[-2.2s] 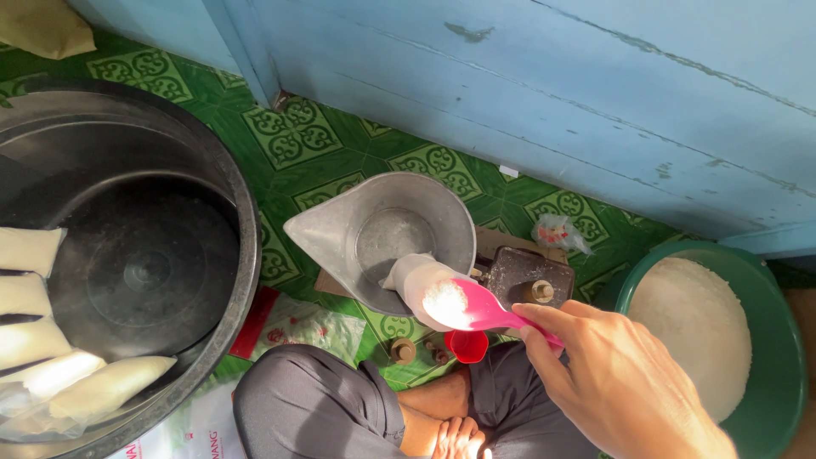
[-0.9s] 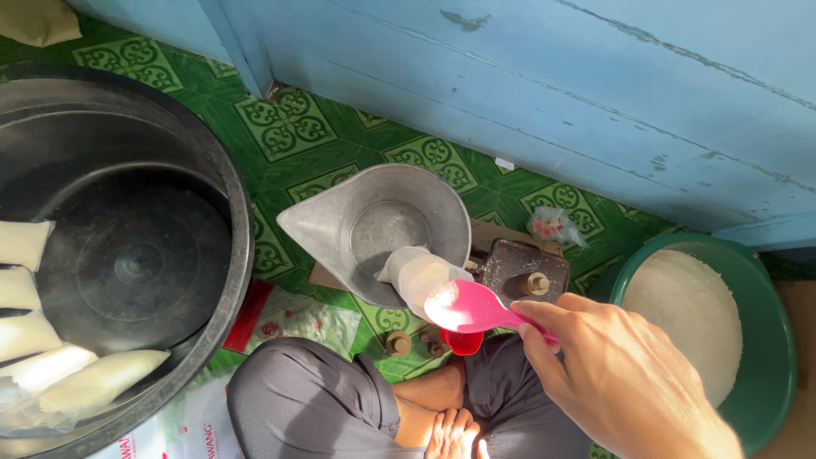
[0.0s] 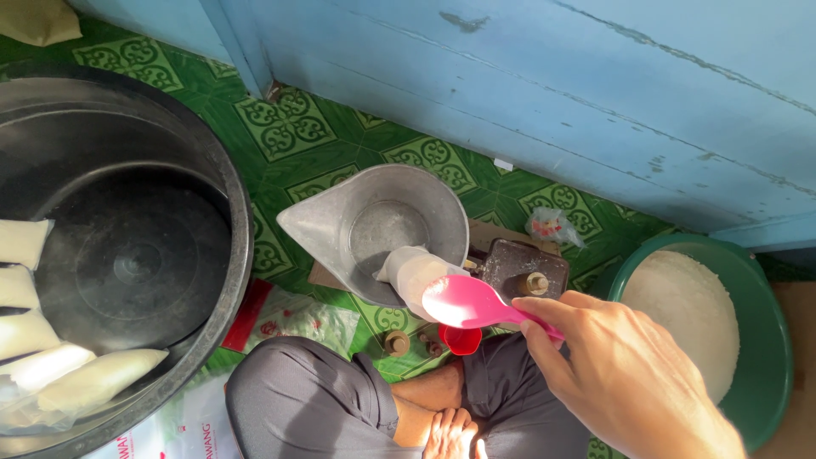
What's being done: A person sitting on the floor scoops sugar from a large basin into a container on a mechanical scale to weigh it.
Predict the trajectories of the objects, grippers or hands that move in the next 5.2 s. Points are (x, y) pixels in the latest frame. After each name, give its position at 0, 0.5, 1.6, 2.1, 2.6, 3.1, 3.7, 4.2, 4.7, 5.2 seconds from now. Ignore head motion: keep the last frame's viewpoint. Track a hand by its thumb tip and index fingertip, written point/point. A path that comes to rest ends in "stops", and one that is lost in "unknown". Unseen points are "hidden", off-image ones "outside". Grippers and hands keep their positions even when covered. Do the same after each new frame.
pink plastic spoon: (492, 309) (524, 308) (560, 302) (555, 302) (551, 301) (589, 305) (710, 365) (683, 351) (651, 331) (646, 333)
left hand: (484, 440)/(471, 435) (485, 444)/(472, 435) (487, 443)/(472, 435) (488, 442)/(473, 433) (488, 442)/(473, 433) (490, 443)/(478, 434) (494, 442)/(491, 428) (500, 447)/(493, 430) (504, 449)/(495, 440) (500, 448)/(489, 447)
right hand: (531, 328)/(514, 310) (576, 337)/(552, 312) (612, 335)/(588, 312) (604, 334)/(579, 312) (602, 332)/(577, 311) (638, 343)/(619, 316) (735, 414)/(720, 381) (674, 400)/(683, 372) (646, 377)/(650, 350) (643, 381)/(645, 349)

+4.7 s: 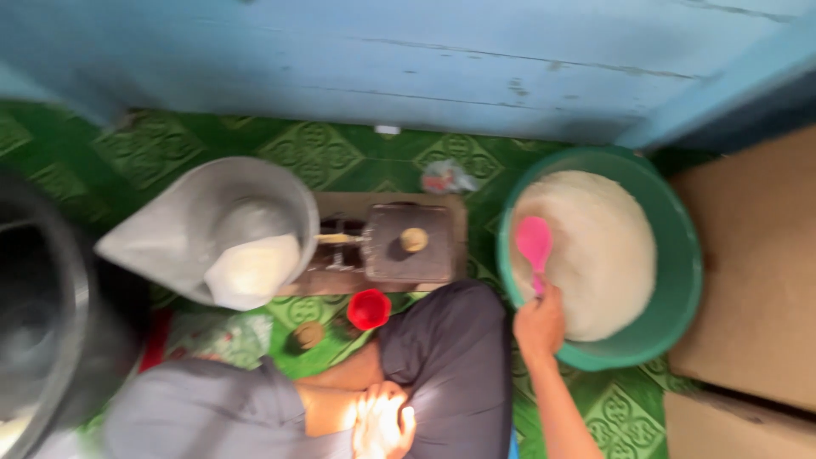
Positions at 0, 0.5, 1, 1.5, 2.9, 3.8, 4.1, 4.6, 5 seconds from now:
pink plastic spoon: (535, 258) (526, 261) (523, 260) (543, 259) (555, 275) (576, 291) (534, 295) (374, 327) (260, 312)
left hand: (411, 410)/(405, 404) (403, 411)/(396, 412) (401, 410)/(395, 413) (404, 407)/(400, 408) (415, 399)/(415, 400) (411, 404)/(408, 399) (405, 406)/(403, 406) (394, 401)/(394, 405) (391, 398)/(389, 401)
right hand: (537, 304)/(539, 276) (532, 309)/(530, 276) (532, 310)/(528, 278) (543, 306)/(548, 275) (569, 310)/(566, 286) (600, 332)/(602, 310) (567, 344)/(574, 317) (418, 370)/(413, 344) (305, 349)/(285, 327)

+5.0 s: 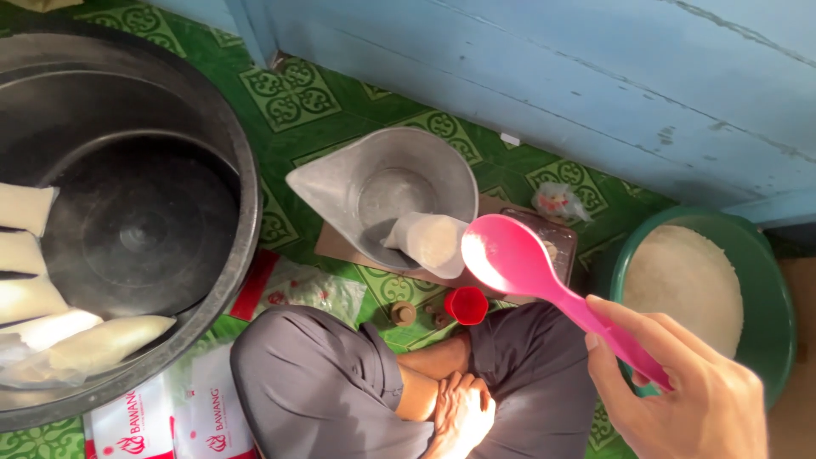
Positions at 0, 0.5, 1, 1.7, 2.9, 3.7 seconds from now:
pink plastic spoon: (548, 286) (519, 277) (504, 278) (529, 271) (728, 352) (684, 344)
left hand: (488, 395)/(484, 398) (486, 393)/(482, 398) (487, 392)/(481, 397) (487, 392)/(483, 397) (501, 395)/(500, 399) (502, 394)/(502, 396)
right hand: (605, 333)/(590, 307) (567, 326)/(545, 304) (550, 323)/(526, 302) (579, 321)/(561, 294) (751, 391)/(744, 372) (682, 350)/(698, 340)

